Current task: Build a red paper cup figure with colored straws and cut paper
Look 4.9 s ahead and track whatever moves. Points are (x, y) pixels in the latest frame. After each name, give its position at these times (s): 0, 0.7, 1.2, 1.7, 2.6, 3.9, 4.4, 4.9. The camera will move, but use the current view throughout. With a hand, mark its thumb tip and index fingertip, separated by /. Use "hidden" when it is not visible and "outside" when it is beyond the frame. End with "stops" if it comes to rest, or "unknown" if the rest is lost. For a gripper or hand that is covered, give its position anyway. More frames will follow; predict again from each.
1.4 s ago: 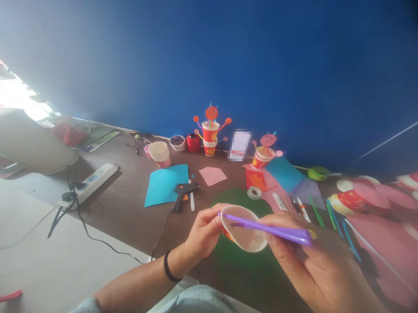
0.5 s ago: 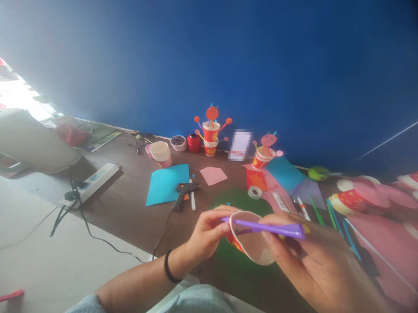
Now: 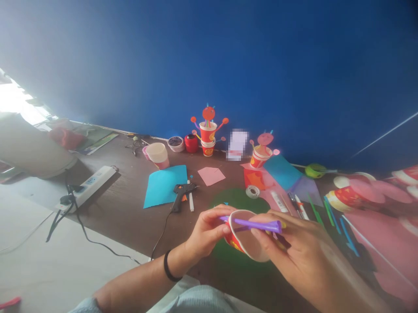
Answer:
red paper cup with gold emblem: (247, 236) (240, 226) (231, 204) (235, 195) (236, 208) (217, 210) (218, 213) (227, 219)
joined purple and yellow straws: (256, 224) (247, 211) (229, 184) (238, 183) (252, 201) hidden hidden (243, 225)
left hand: (231, 229)/(235, 216) (247, 245)/(244, 209) (236, 212)/(229, 188) (238, 206)/(231, 183) (245, 229)/(238, 202) (236, 227)/(223, 195) (238, 231)/(224, 194) (220, 254)/(235, 207)
right hand: (259, 230)/(247, 227) (251, 215)/(248, 221) (254, 206)/(255, 193) unknown

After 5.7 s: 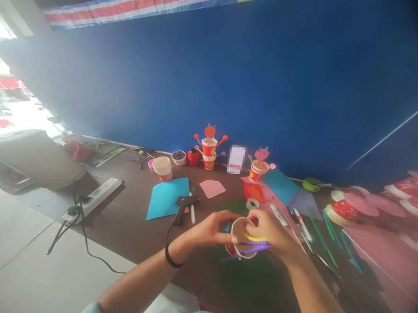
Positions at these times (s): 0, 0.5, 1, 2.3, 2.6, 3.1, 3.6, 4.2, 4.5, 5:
red paper cup with gold emblem: (241, 238) (241, 244) (233, 248) (229, 240) (230, 247) (234, 250) (234, 248) (236, 251) (240, 255) (233, 272)
joined purple and yellow straws: (255, 246) (245, 251) (236, 251) (234, 242) (237, 249) (231, 241) (224, 240) (220, 242) (202, 262) (195, 263)
left hand: (241, 244)/(245, 220) (237, 238)/(242, 229) (233, 230)/(230, 229) (230, 224)/(231, 219) (231, 227)/(233, 225) (232, 234)/(236, 225) (233, 230)/(230, 226) (232, 225)/(233, 228) (227, 230)/(233, 233) (226, 240)/(230, 246)
right hand: (245, 223)/(251, 230) (243, 224)/(247, 231) (239, 222)/(240, 232) (243, 234)/(234, 226) (238, 226)/(233, 227) (236, 223)/(228, 222) (237, 226)/(234, 231) (238, 235)/(238, 235) (232, 256)/(239, 239) (238, 240)/(230, 239)

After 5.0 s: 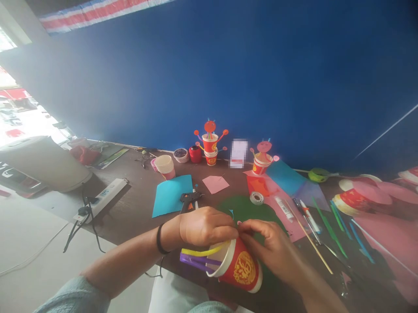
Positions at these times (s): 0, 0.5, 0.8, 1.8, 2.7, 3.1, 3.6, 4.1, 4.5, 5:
red paper cup with gold emblem: (236, 264) (235, 274) (232, 275) (231, 272) (228, 272) (227, 273) (226, 274) stops
joined purple and yellow straws: (199, 256) (197, 249) (197, 244) (195, 241) (202, 229) (202, 230) (202, 231) (200, 231) (201, 232) (202, 227)
left hand: (229, 233)/(234, 239) (233, 235)/(234, 243) (234, 236)/(234, 243) (237, 239)/(236, 242) (239, 245)/(240, 239) (239, 242)/(242, 239) (240, 244)/(241, 243) (241, 243)/(238, 242) (239, 245)/(235, 244) (235, 246)/(238, 242)
right hand: (241, 232)/(233, 232) (242, 238)/(239, 247) (241, 239)/(242, 249) (243, 237)/(239, 241) (244, 240)/(250, 247) (245, 239)/(252, 249) (246, 240)/(249, 252) (242, 242)/(245, 247) (246, 243)/(246, 250) (246, 245)/(246, 252)

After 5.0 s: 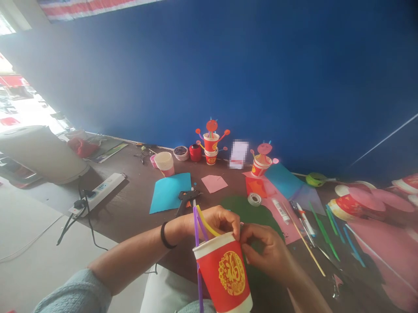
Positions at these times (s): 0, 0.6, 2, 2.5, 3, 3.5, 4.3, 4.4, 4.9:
red paper cup with gold emblem: (224, 274) (221, 264) (223, 242) (242, 242) (231, 231) (237, 220) (236, 225) stops
joined purple and yellow straws: (201, 224) (200, 211) (206, 202) (225, 216) (234, 242) (218, 248) (217, 254) (216, 254) (216, 249)
left hand: (233, 244)/(236, 241) (228, 234)/(238, 234) (225, 228)/(237, 224) (240, 221)/(238, 216) (231, 211)/(236, 214) (233, 218)/(240, 221) (238, 231)/(242, 230) (237, 229)/(241, 228) (238, 226)/(242, 226)
right hand: (243, 244)/(243, 251) (241, 239)/(243, 249) (241, 230)/(246, 237) (253, 219)/(250, 216) (248, 231)/(244, 216) (244, 230)/(243, 220) (243, 225)/(244, 229) stops

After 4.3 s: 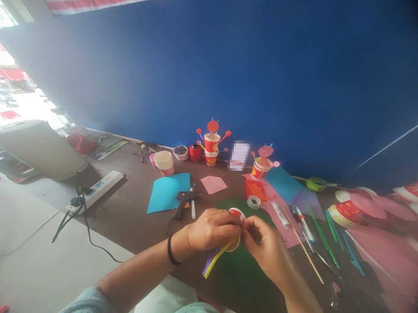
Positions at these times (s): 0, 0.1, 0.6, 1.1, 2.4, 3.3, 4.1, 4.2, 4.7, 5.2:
red paper cup with gold emblem: (234, 229) (233, 229) (234, 227) (236, 227) (227, 235) (233, 238) (234, 237) (235, 237) (232, 233) (235, 236)
joined purple and yellow straws: (215, 258) (213, 258) (214, 254) (220, 259) (213, 246) (215, 254) (220, 253) (219, 253) (217, 243) (220, 248)
left hand: (237, 236)/(240, 235) (236, 233)/(240, 232) (237, 230)/(241, 230) (238, 227)/(243, 226) (231, 223)/(239, 225) (238, 225)/(243, 231) (237, 221)/(244, 227) (238, 222)/(245, 231) (238, 219)/(245, 221) (239, 221)/(245, 225)
right hand: (241, 229)/(242, 233) (241, 229)/(243, 234) (241, 227)/(244, 233) (242, 225)/(245, 231) (242, 224)/(243, 228) (243, 228)/(248, 234) (246, 225)/(250, 230) (245, 223)/(249, 229) (244, 218)/(247, 226) (246, 219)/(253, 233)

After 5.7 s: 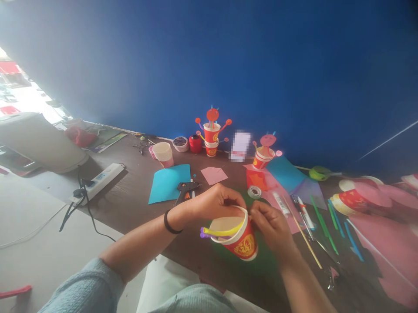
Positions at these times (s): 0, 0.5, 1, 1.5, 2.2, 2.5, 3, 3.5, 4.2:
red paper cup with gold emblem: (237, 235) (233, 226) (232, 224) (237, 212) (254, 214) (246, 222) (245, 232) (241, 221) (230, 204)
joined purple and yellow straws: (219, 232) (232, 222) (235, 228) (234, 211) (268, 215) (258, 217) (257, 221) (252, 215) (235, 190)
left hand: (242, 213)/(244, 215) (241, 209)/(243, 211) (242, 209)/(244, 211) (240, 195)/(239, 197) (230, 189)/(240, 188) (229, 201)/(244, 205) (240, 264)/(256, 220) (241, 251)/(254, 213) (238, 222)/(233, 193)
right hand: (253, 207)/(259, 223) (252, 205)/(253, 215) (250, 203)/(253, 217) (257, 204)/(256, 193) (252, 232)/(257, 206) (258, 247)/(273, 196) (260, 221)/(256, 208) (255, 217)/(250, 197) (244, 220)/(244, 211)

